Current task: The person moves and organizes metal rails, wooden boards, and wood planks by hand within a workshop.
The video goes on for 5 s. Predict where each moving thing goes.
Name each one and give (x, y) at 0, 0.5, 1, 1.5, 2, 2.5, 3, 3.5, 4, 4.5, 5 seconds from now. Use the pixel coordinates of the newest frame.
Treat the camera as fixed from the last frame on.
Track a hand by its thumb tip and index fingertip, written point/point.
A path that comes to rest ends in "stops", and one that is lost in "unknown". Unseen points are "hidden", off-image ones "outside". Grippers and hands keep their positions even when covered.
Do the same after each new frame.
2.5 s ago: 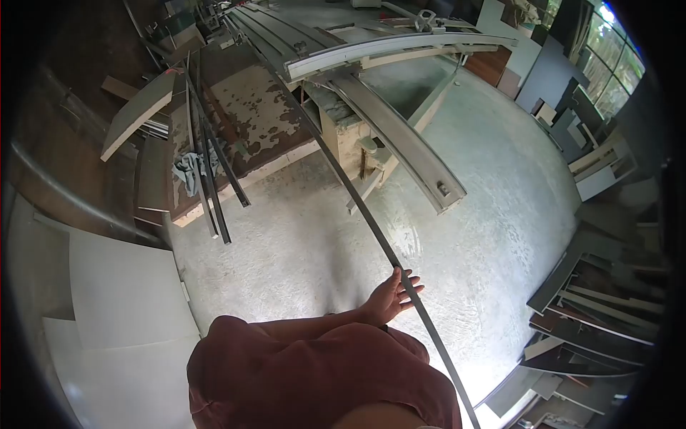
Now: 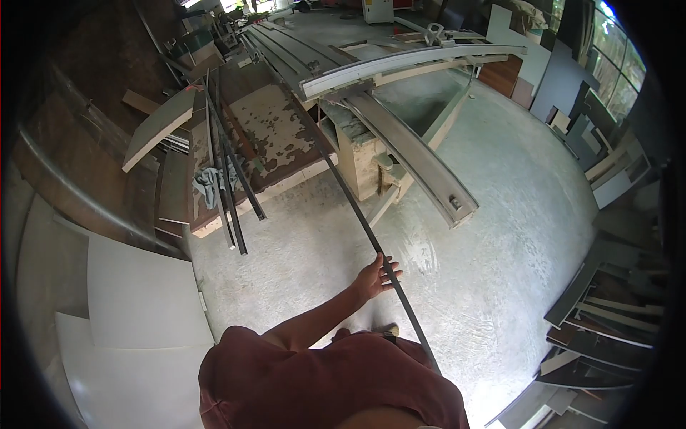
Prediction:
long thin dark gray strip: hidden hidden (360, 198) (366, 199) (357, 174) (341, 146) (320, 127) (313, 123) (305, 112) (296, 102) (297, 87)

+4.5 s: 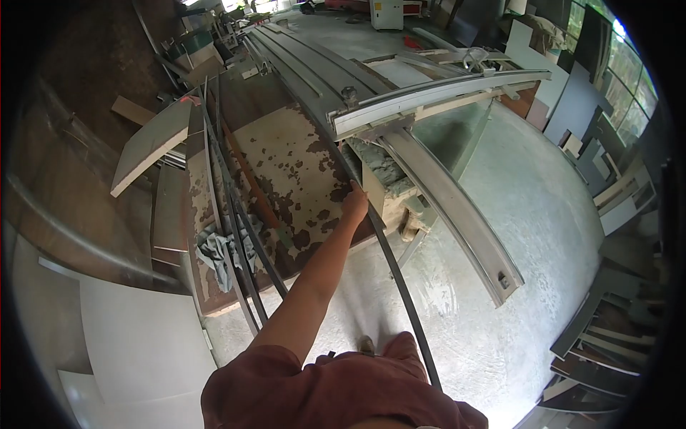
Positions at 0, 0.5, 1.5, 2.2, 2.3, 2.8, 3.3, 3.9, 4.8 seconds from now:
long thin dark gray strip: (344, 165) (342, 139) (337, 128) (320, 109) (321, 108) (318, 106) (330, 126) (369, 194) (344, 145)
left hand: (366, 192)/(351, 180) (356, 168)/(342, 159) (352, 155)/(339, 147) (337, 140)/(325, 134) (336, 138)/(325, 131) (330, 133)/(315, 126) (362, 172)/(342, 163) (359, 170)/(342, 162) (338, 135)/(329, 130)
right hand: (446, 408)/(441, 403) (464, 353)/(457, 354) (450, 354)/(442, 351) (441, 312)/(437, 311) (437, 312)/(434, 312) (426, 295)/(427, 307) (426, 297)/(425, 303) (419, 283)/(419, 293) (428, 292)/(423, 294)

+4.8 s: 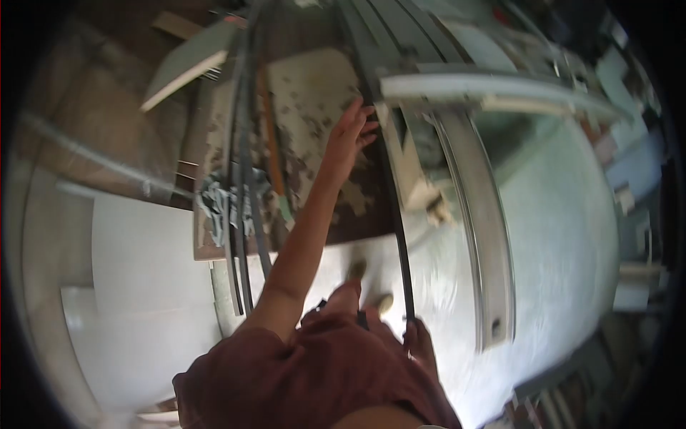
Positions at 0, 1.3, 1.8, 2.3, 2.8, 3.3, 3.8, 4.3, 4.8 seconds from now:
long thin dark gray strip: (381, 120) (360, 99) (372, 115) (379, 117) (380, 106) (375, 89) (369, 82) (369, 76) (367, 68)
left hand: (364, 120)/(357, 106) (168, 158)/(177, 149) (389, 214)/(367, 183) (404, 215)/(390, 188) (402, 196)/(386, 170) (398, 174)/(383, 150) (394, 163)/(379, 140) unknown
right hand: (409, 324)/(405, 322) (410, 322)/(404, 320) (410, 322)/(404, 321) (410, 321)/(403, 318) (407, 301)/(406, 297) (406, 276)/(407, 271) (402, 265)/(402, 263) (399, 250)/(399, 249) (396, 237)/(397, 238)

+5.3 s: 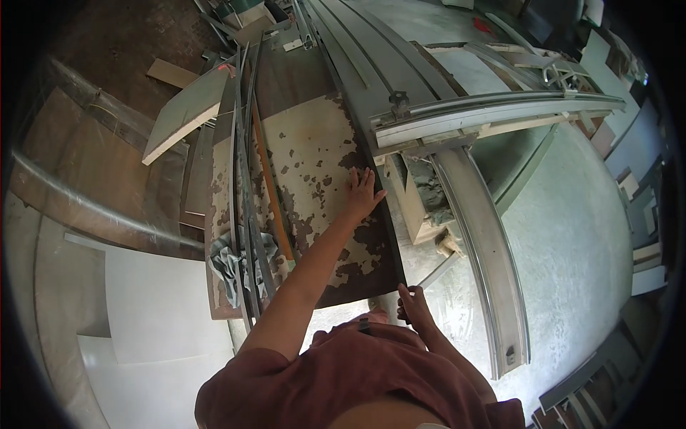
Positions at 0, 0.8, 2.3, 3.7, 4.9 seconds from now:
long thin dark gray strip: (353, 113) (333, 105) (327, 77) (320, 71) (324, 60)
left hand: (385, 191)/(370, 172) (382, 191)/(368, 171) (372, 154)/(359, 138) (347, 187)/(337, 170) (348, 130)/(341, 129)
right hand: (401, 286)/(405, 290) (404, 307)/(415, 296) (391, 257)/(393, 229) (362, 161)/(358, 138) (347, 123)/(344, 105)

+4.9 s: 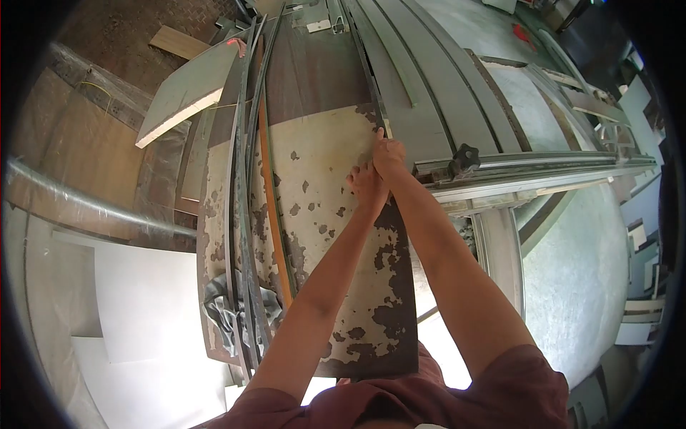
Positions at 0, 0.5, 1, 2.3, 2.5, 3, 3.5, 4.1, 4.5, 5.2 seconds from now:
long thin dark gray strip: (364, 62) (374, 59) (375, 67) (373, 59) (372, 58) (370, 60) (366, 48) stops
left hand: (385, 172)/(375, 168) (384, 160)/(376, 154) (379, 148)/(372, 142) (373, 123)/(369, 122) (371, 120)/(368, 122) (369, 114)/(365, 118) (370, 105)/(365, 110) (368, 102)/(363, 106) (368, 98)/(362, 103) (367, 96)/(362, 100)
right hand: (382, 156)/(382, 129) (377, 140)/(380, 114) (372, 133)/(378, 105) (370, 114)/(374, 87) (369, 111)/(374, 85) (368, 102)/(371, 83) (369, 98)/(370, 86) (368, 96)/(369, 73) (364, 90)/(369, 68) (362, 87)/(367, 64)

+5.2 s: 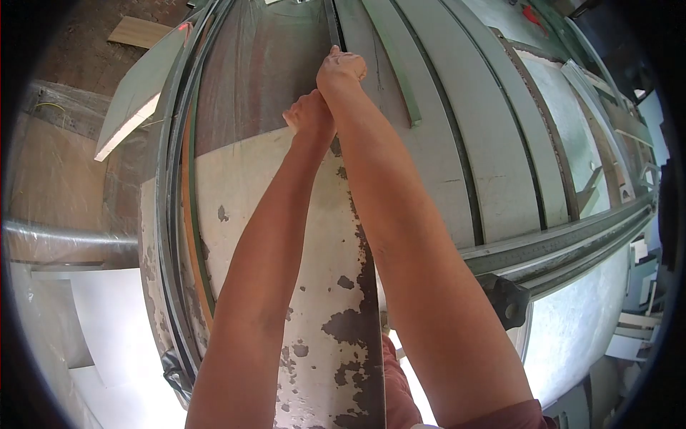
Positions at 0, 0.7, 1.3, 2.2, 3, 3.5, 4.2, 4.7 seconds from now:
long thin dark gray strip: (331, 19) (331, 25) (331, 24) (330, 24) (319, 6) outside outside outside
left hand: (333, 103)/(325, 109) (334, 97)/(324, 102) (334, 99)/(324, 100) (335, 99)/(328, 99) (326, 86)/(321, 98) (245, 70)/(303, 94) outside outside
right hand: (327, 83)/(338, 45) (329, 77)/(335, 44) (328, 73)/(337, 45) (328, 68)/(335, 44) (324, 64)/(327, 51) (252, 155)/(280, 101) outside/(292, 420) outside

